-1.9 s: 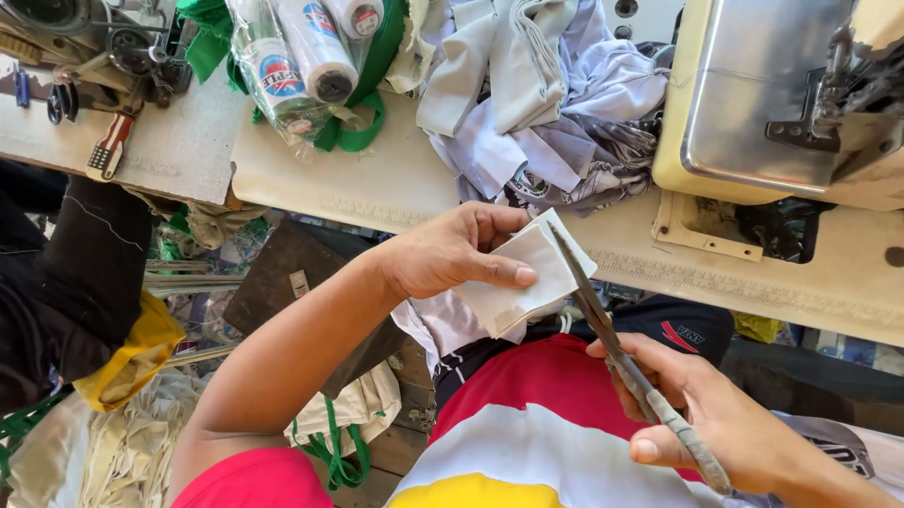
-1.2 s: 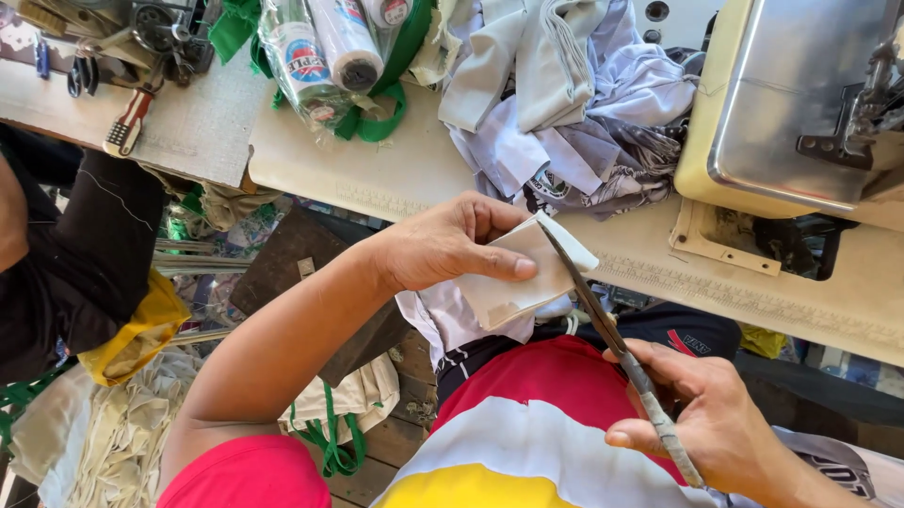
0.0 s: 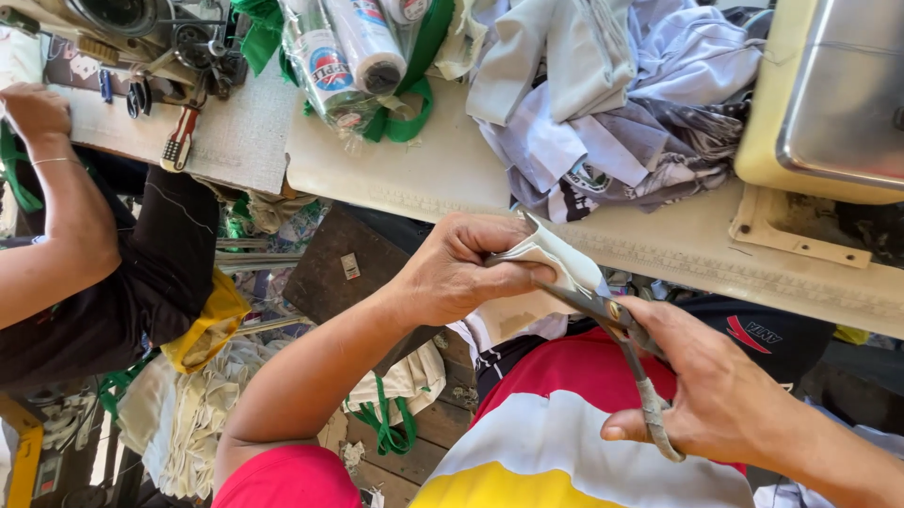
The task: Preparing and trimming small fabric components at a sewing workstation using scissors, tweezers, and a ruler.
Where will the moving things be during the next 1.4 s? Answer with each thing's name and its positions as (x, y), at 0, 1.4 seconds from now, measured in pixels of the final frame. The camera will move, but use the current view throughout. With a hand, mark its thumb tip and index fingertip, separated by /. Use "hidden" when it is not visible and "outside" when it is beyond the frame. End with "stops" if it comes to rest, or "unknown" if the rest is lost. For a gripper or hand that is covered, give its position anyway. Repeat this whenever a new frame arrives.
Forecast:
large metal scissors: (610, 313) (579, 319)
small folded pale grey fabric piece: (544, 275) (514, 313)
left hand: (551, 274)/(572, 267) (517, 313)/(506, 325)
right hand: (606, 433)/(617, 302) (563, 421)/(582, 309)

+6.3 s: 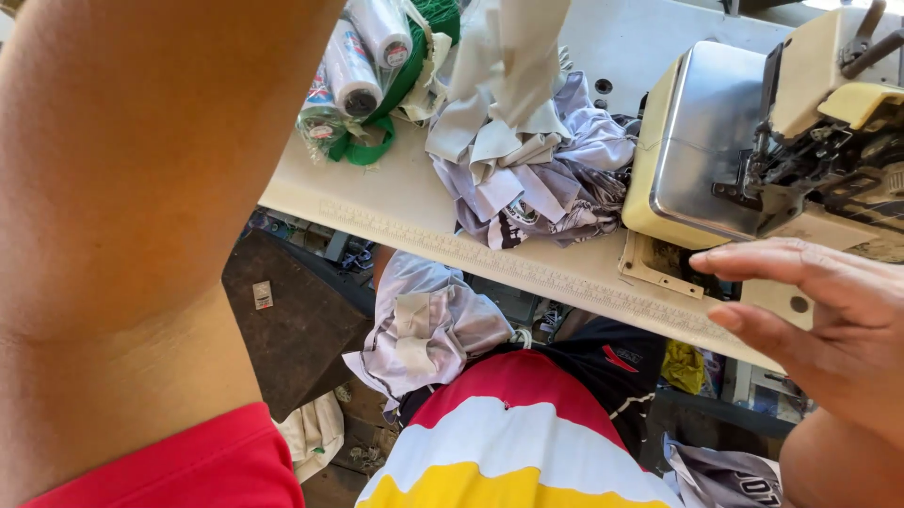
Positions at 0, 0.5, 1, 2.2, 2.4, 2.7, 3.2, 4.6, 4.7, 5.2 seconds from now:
long light grey fabric strip: hidden hidden (642, 133) (699, 268) (703, 270) (698, 270) (686, 257) (707, 220) stops
right hand: (713, 307)/(709, 259) (654, 146)/(722, 18) (653, 245)/(668, 218) (709, 285)/(740, 228) (718, 273)/(747, 225) (728, 258)/(747, 226) (727, 250)/(763, 219) (757, 257)/(758, 244) (757, 258)/(755, 248) (761, 249)/(765, 232)

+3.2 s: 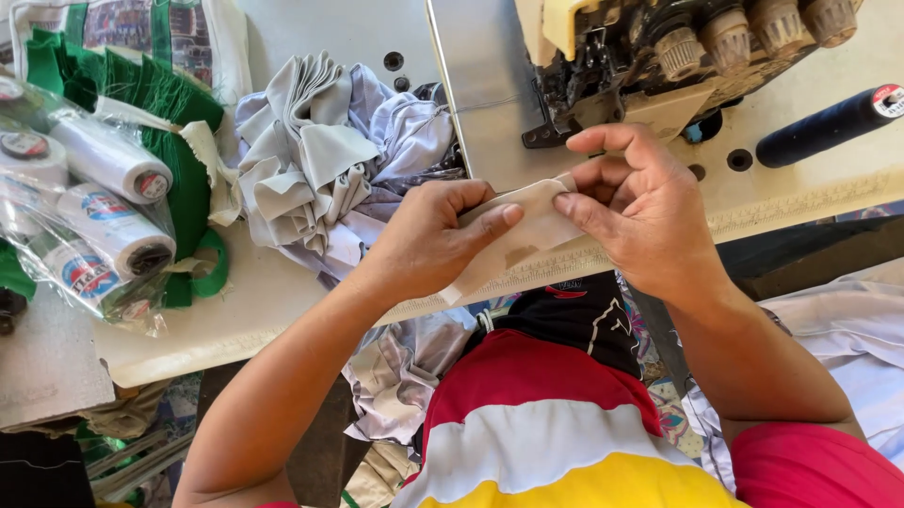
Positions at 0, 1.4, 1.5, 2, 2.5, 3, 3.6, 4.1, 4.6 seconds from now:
long light grey fabric strip: (520, 233) (528, 172) (528, 173) (526, 166) (522, 166) (556, 146) (590, 150) (575, 148) (573, 149)
left hand: (519, 208)/(467, 237) (528, 143)/(516, 148) (531, 145)/(520, 150) (520, 134)/(510, 138) (532, 129)/(504, 139) (547, 180)/(570, 177) (562, 178)/(580, 176) (535, 165)/(572, 164) (547, 175)/(575, 164)
right hand: (556, 201)/(571, 148) (592, 184)/(583, 174) (593, 186)/(583, 179) (594, 171)/(583, 157) (586, 172)/(585, 152) (600, 179)/(595, 159) (713, 252)/(731, 240) (711, 260)/(734, 229) (751, 235)/(759, 219)

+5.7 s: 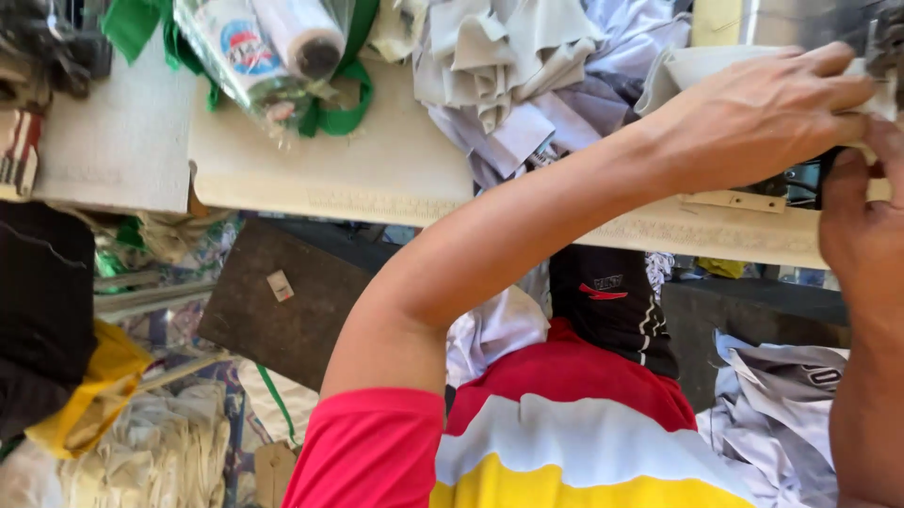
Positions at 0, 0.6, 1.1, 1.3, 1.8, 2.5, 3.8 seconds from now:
long light grey fabric strip: (706, 68) (757, 71) (768, 67) (754, 61) (805, 4) outside (746, 19)
left hand: (843, 158)/(855, 139) (842, 134)/(883, 112) (838, 121)/(886, 99) (825, 121)/(879, 92) (819, 78)/(885, 48) outside outside
right hand: (852, 149)/(851, 123) (832, 163)/(854, 134) (835, 158)/(857, 122) (840, 152)/(863, 112) (859, 186)/outside (876, 213)/(888, 203) (772, 214)/(777, 199)

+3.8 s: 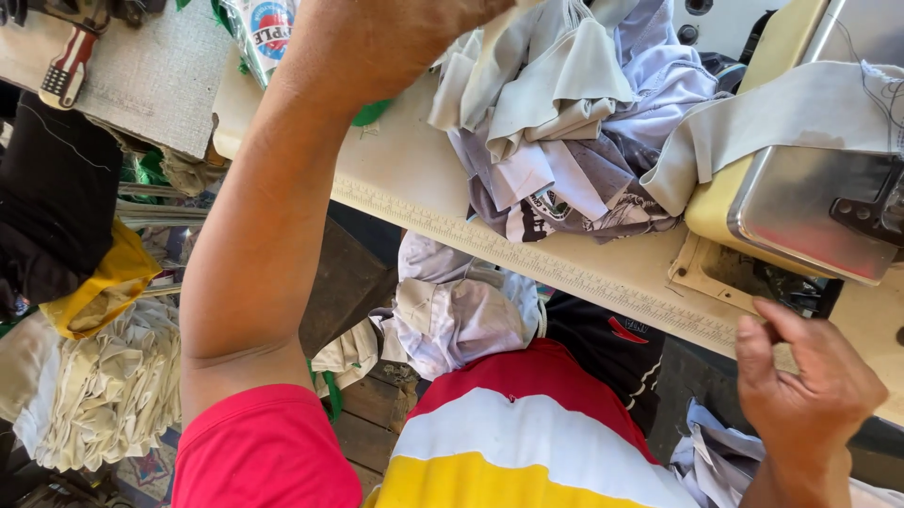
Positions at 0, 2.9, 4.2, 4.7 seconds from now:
left hand: (526, 13)/outside (585, 181)/(571, 131) (438, 129)/(432, 134) (427, 139)/(431, 104)
right hand: (746, 317)/(758, 304) (664, 368)/(658, 343) (792, 380)/(801, 316) (808, 385)/(814, 322)

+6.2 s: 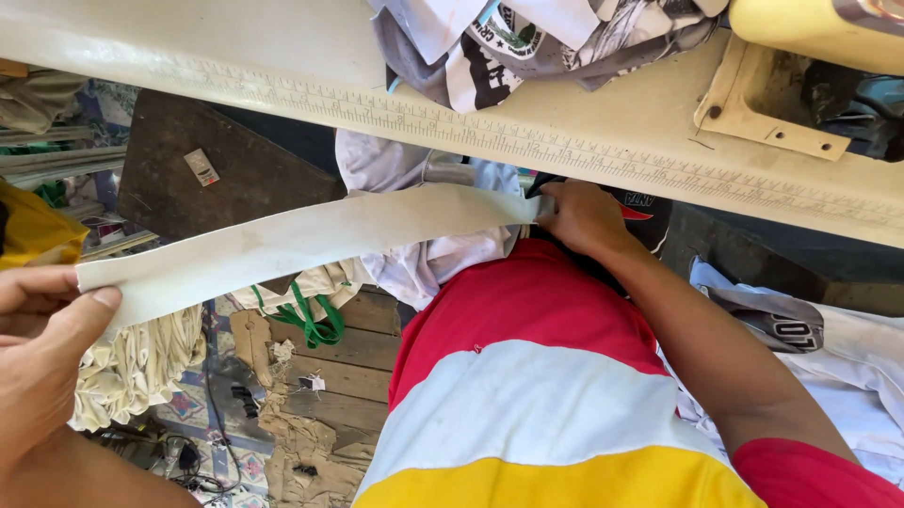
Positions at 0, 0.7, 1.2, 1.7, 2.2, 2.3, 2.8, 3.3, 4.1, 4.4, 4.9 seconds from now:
long light grey fabric strip: (311, 237) (424, 215) (425, 218) (425, 218) (436, 220) (445, 221) (606, 289) outside outside outside outside
left hand: (108, 287)/(89, 272) (463, 264)/(466, 260) (512, 262)/(513, 256) (521, 256)/(526, 254) (509, 269)/(544, 256) (511, 271)/(540, 249) (594, 318)/(589, 285) outside outside outside outside
right hand: (539, 218)/(537, 191) (517, 269)/(518, 246) (522, 255)/(520, 236) (538, 251)/(529, 218) (534, 269)/(534, 222) (548, 263)/(542, 222) (667, 297)/(668, 229) outside outside outside outside

